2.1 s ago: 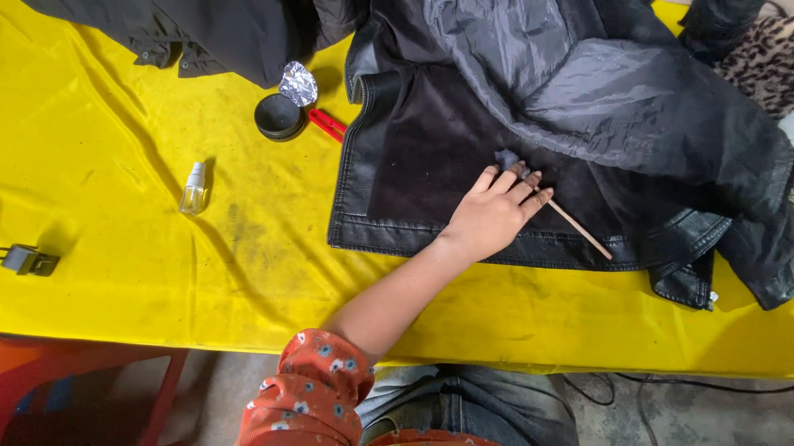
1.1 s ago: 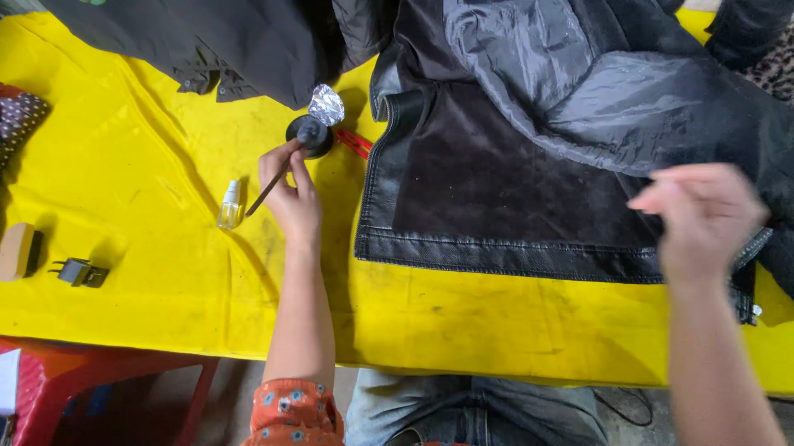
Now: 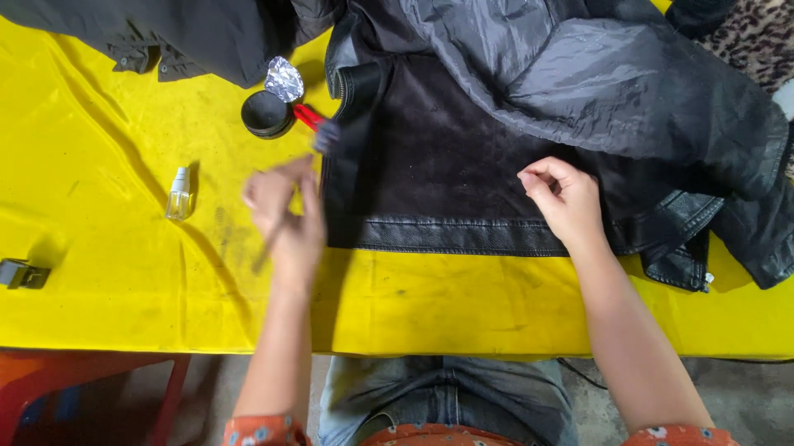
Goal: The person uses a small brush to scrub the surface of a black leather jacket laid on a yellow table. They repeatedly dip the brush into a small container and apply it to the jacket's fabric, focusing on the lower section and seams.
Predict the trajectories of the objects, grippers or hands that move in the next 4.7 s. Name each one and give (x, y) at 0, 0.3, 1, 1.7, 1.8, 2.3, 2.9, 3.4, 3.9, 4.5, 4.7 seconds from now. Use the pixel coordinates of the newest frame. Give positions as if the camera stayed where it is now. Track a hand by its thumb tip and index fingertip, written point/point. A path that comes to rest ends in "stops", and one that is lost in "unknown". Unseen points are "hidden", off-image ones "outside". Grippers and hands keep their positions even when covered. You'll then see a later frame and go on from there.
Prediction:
wooden-handled brush with dark cloth tip: (295, 196) (441, 311) (462, 306) (401, 275) (396, 273) (409, 285) (404, 271) (436, 291) (411, 266) (423, 296) (402, 275)
left hand: (311, 175)/(314, 172) (458, 289)/(466, 276) (465, 278)/(468, 276) (420, 253)/(422, 253) (414, 253)/(415, 251) (430, 269)/(436, 262) (424, 254)/(427, 248) (450, 265)/(456, 263) (429, 248)/(433, 247) (446, 270)/(445, 273) (420, 256)/(420, 258)
right hand: (523, 175)/(520, 177) (532, 169)/(528, 171) (555, 161)/(548, 162) (543, 168)/(538, 167) (512, 191)/(509, 186) (459, 252)/(454, 180) (459, 261)/(454, 181) (463, 261)/(455, 181) (461, 263)/(457, 179) (471, 259)/(471, 173) (470, 261)/(474, 173)

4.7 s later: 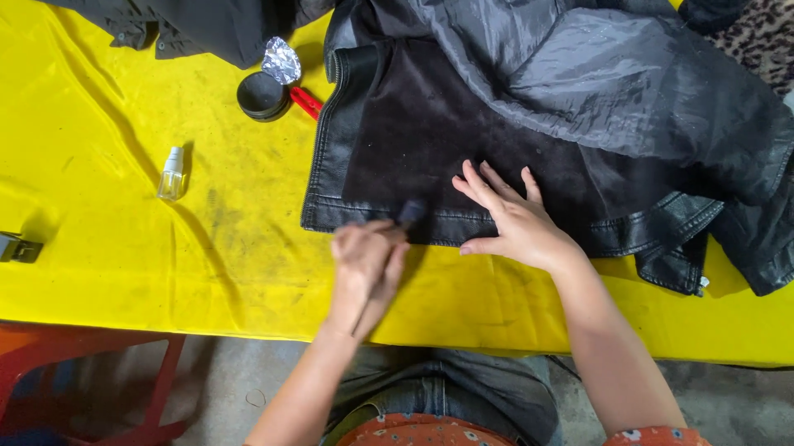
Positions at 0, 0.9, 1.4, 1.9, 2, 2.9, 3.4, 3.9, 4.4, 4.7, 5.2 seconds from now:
wooden-handled brush with dark cloth tip: (386, 266) (434, 295) (400, 263) (233, 173) (222, 151) (425, 283) (427, 265) (442, 294) (414, 281) (429, 295) (378, 269)
left hand: (405, 247)/(405, 250) (451, 265)/(448, 270) (423, 247)/(424, 250) (244, 151)/(245, 151) (231, 127)/(234, 129) (449, 263)/(447, 265) (452, 250)/(449, 251) (457, 267)/(458, 266) (429, 259)/(428, 260) (440, 270)/(443, 274) (395, 253)/(397, 254)

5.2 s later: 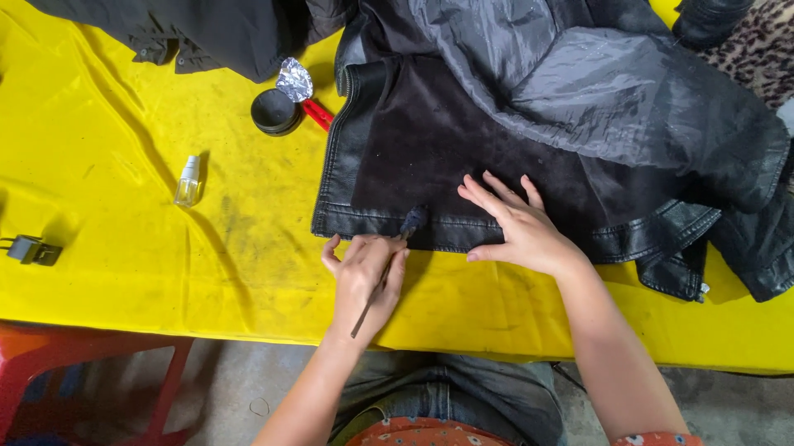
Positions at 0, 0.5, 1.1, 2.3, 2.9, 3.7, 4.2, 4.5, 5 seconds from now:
wooden-handled brush with dark cloth tip: (387, 270) (392, 276) (393, 296) (384, 287) (422, 313) (417, 310) (364, 299) (388, 309) (405, 298)
left hand: (403, 254)/(406, 256) (408, 256)/(408, 256) (411, 273)/(411, 274) (400, 263)/(397, 269) (433, 287)/(429, 288) (426, 284)/(424, 294) (369, 275)/(373, 278) (398, 282)/(398, 288) (413, 270)/(412, 273)
right hand: (468, 261)/(466, 179) (433, 250)/(419, 170) (435, 252)/(423, 174) (431, 245)/(419, 177) (442, 214)/(425, 174) (445, 216)/(427, 173) (441, 223)/(426, 173) stops

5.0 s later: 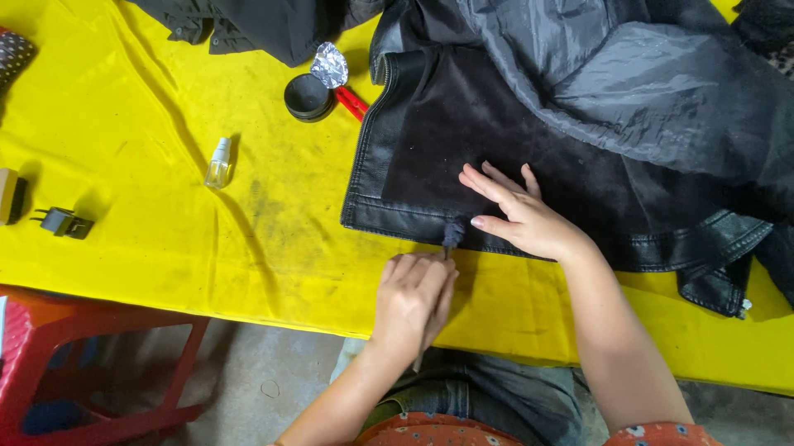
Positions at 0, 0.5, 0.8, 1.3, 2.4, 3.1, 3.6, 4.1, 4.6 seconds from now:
wooden-handled brush with dark cloth tip: (435, 295) (448, 290) (430, 277) (347, 284) (349, 264) (327, 244) (330, 250) (359, 264) (370, 292)
left hand: (446, 267)/(444, 270) (465, 264)/(464, 264) (449, 256)/(447, 254) (363, 257)/(365, 257) (358, 241)/(363, 244) (339, 222)/(345, 225) (338, 225)/(343, 226) (367, 239)/(371, 236) (384, 265)/(388, 268)

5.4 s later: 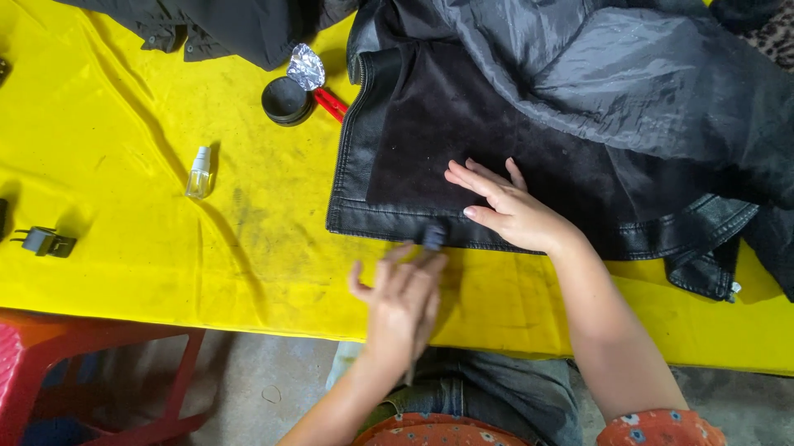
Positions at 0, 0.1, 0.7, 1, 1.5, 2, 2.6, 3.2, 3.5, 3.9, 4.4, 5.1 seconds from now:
wooden-handled brush with dark cloth tip: (422, 304) (439, 305) (446, 304) (366, 276) (386, 275) (406, 291) (343, 275) (450, 290) (470, 291) (441, 278) (472, 302) (432, 297)
left hand: (431, 278)/(441, 263) (446, 281)/(458, 262) (449, 284)/(466, 261) (373, 259)/(381, 235) (401, 257)/(411, 233) (423, 274)/(437, 261) (349, 249)/(353, 230) (472, 274)/(477, 257) (489, 271)/(495, 255) (460, 260)/(464, 245) (490, 275)/(495, 263) (435, 273)/(443, 257)
right hand: (468, 210)/(449, 167) (469, 211)/(450, 167) (469, 210)/(450, 168) (469, 209)/(448, 165) (468, 208)/(447, 166) (468, 208)/(446, 169) (536, 145)/(526, 131) (532, 151)/(521, 137) (532, 152)/(520, 140) (529, 154)/(518, 138) (530, 154)/(517, 139) (457, 192)/(459, 151)

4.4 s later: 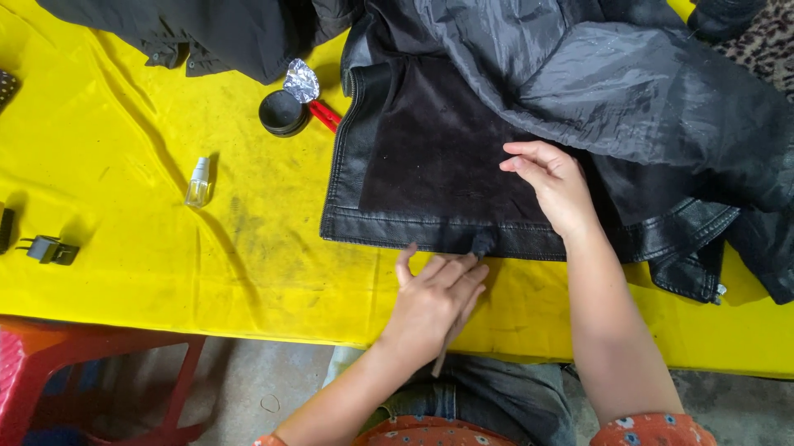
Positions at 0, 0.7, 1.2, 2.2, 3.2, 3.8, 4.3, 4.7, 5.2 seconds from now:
wooden-handled brush with dark cloth tip: (460, 304) (422, 298) (418, 273) (363, 201) (361, 216) (339, 148) (377, 207) (389, 200) (372, 182)
left hand: (478, 276)/(482, 265) (424, 275)/(433, 259) (436, 254)/(439, 239) (392, 208)/(406, 211) (334, 221)/(368, 183) (337, 168)/(345, 121) (369, 217)/(408, 206) (381, 203)/(408, 189) (374, 178)/(368, 179)
right hand: (516, 161)/(505, 146) (448, 198)/(449, 158) (446, 194)/(450, 156) (428, 254)/(426, 194) (431, 256)/(422, 192) (427, 257)/(424, 197) (432, 257)/(423, 189) (431, 236)/(440, 168) (393, 196)/(388, 163)

